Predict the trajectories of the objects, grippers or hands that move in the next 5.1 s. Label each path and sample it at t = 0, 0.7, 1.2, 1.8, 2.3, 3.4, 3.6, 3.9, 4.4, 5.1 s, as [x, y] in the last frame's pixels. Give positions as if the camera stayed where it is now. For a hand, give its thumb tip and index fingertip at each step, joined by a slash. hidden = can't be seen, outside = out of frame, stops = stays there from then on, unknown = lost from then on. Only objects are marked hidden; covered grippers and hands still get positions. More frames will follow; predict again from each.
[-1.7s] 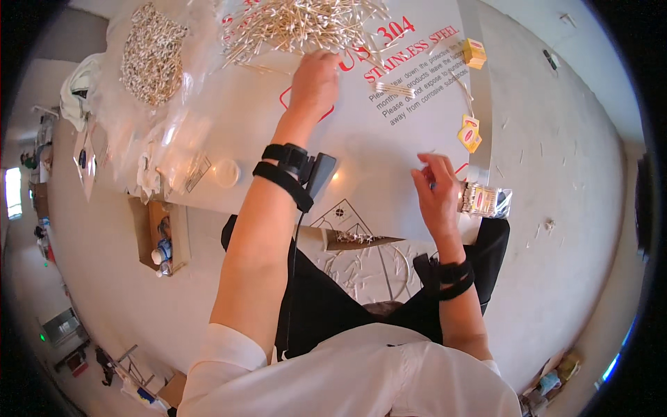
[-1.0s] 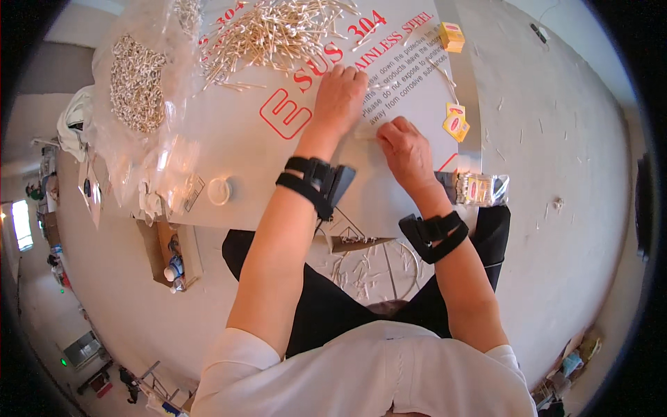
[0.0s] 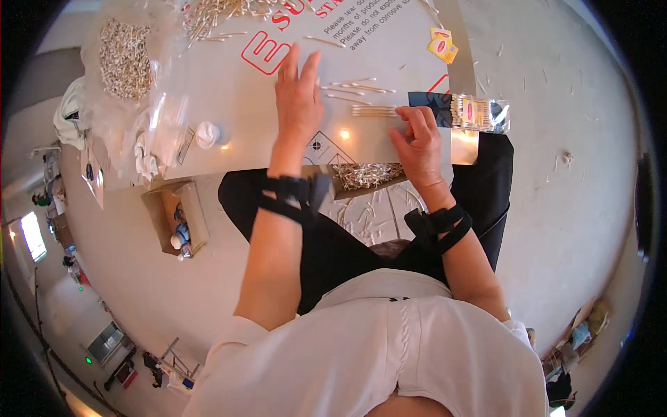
left hand: [326, 81]/[318, 51] [324, 81]/[315, 60] [332, 84]/[325, 66] [256, 23]/[254, 10] [304, 35]/[301, 31] [299, 106]/[295, 102] [270, 46]/[265, 37] [271, 56]/[265, 54] [282, 114]/[287, 105] [318, 173]/[319, 169]
right hand: [393, 132]/[399, 113] [392, 108]/[400, 91] [408, 80]/[405, 61] [401, 83]/[397, 71] [397, 83]/[393, 69] [409, 79]/[401, 68] [407, 80]/[399, 70] [408, 80]/[398, 72] [405, 78]/[397, 70] [399, 80]/[393, 72]

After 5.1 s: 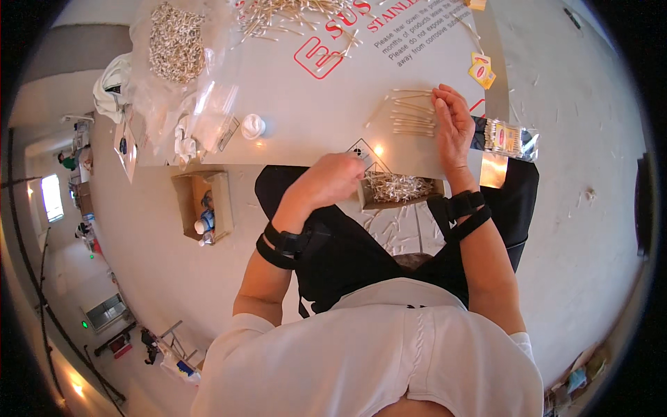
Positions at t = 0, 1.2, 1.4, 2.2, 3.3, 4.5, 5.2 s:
left hand: [355, 178]/[357, 175] [364, 82]/[363, 78] [380, 81]/[380, 76] [398, 87]/[396, 75] [398, 98]/[397, 82] [391, 88]/[401, 78] [431, 148]/[414, 104]
right hand: [440, 100]/[436, 91] [440, 100]/[438, 91] [447, 102]/[445, 91] [449, 98]/[445, 83] [444, 104]/[439, 88] [450, 104]/[443, 89] [468, 144]/[464, 135]

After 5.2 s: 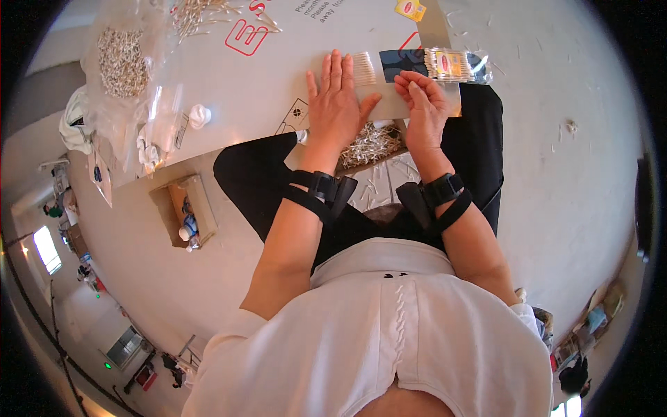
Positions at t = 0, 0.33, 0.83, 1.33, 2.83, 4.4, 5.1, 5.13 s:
right hand: [412, 81]/[407, 73] [398, 84]/[393, 80] [380, 82]/[379, 80] [381, 83]/[381, 80] [381, 78]/[377, 69] [383, 68]/[379, 60] [378, 53]/[372, 40] [381, 52]/[375, 40]

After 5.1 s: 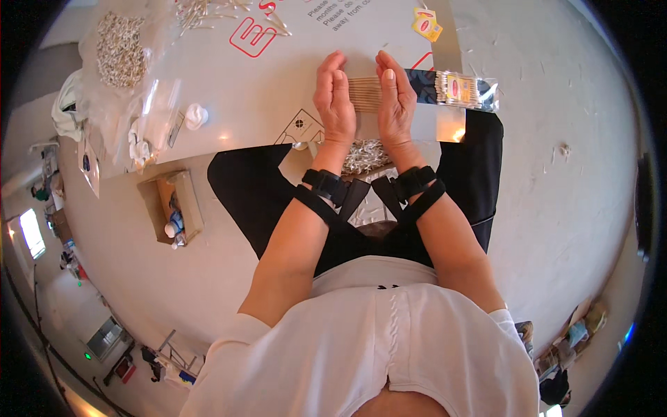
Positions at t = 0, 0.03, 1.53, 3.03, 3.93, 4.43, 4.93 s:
bunch of wooden cotton swabs: [364, 94] [366, 93] [407, 84] [424, 84] [427, 86] [428, 87] hidden
clear swab packet with yellow label: [464, 91] [464, 91] [469, 91] hidden [452, 89] [456, 91] [448, 89]
flat black card: [421, 85] [421, 85] [421, 85] [421, 85] [440, 86] [436, 78] [429, 73]
left hand: [342, 70]/[343, 55] [344, 69]/[346, 54] [410, 103]/[402, 63] [442, 106]/[426, 66] [422, 71]/[409, 44] [428, 69]/[415, 47] [424, 73]/[416, 54]
right hand: [389, 69]/[383, 54] [392, 69]/[386, 54] [417, 105]/[422, 70] unknown

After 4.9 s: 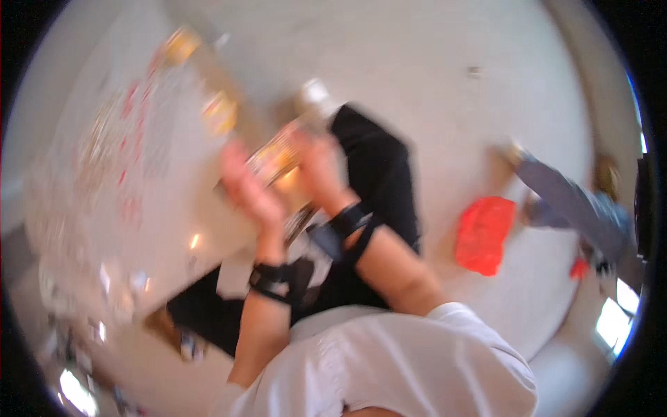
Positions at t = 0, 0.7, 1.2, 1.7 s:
flat black card: [229, 188] [225, 204] [229, 200] [238, 224]
left hand: [245, 166]/[238, 143] [248, 158]/[228, 133] [256, 150]/[236, 130] [230, 180]/[228, 172]
right hand: [294, 144]/[292, 133] [274, 130]/[267, 132] [282, 123]/[275, 123] [314, 114]/[316, 113]

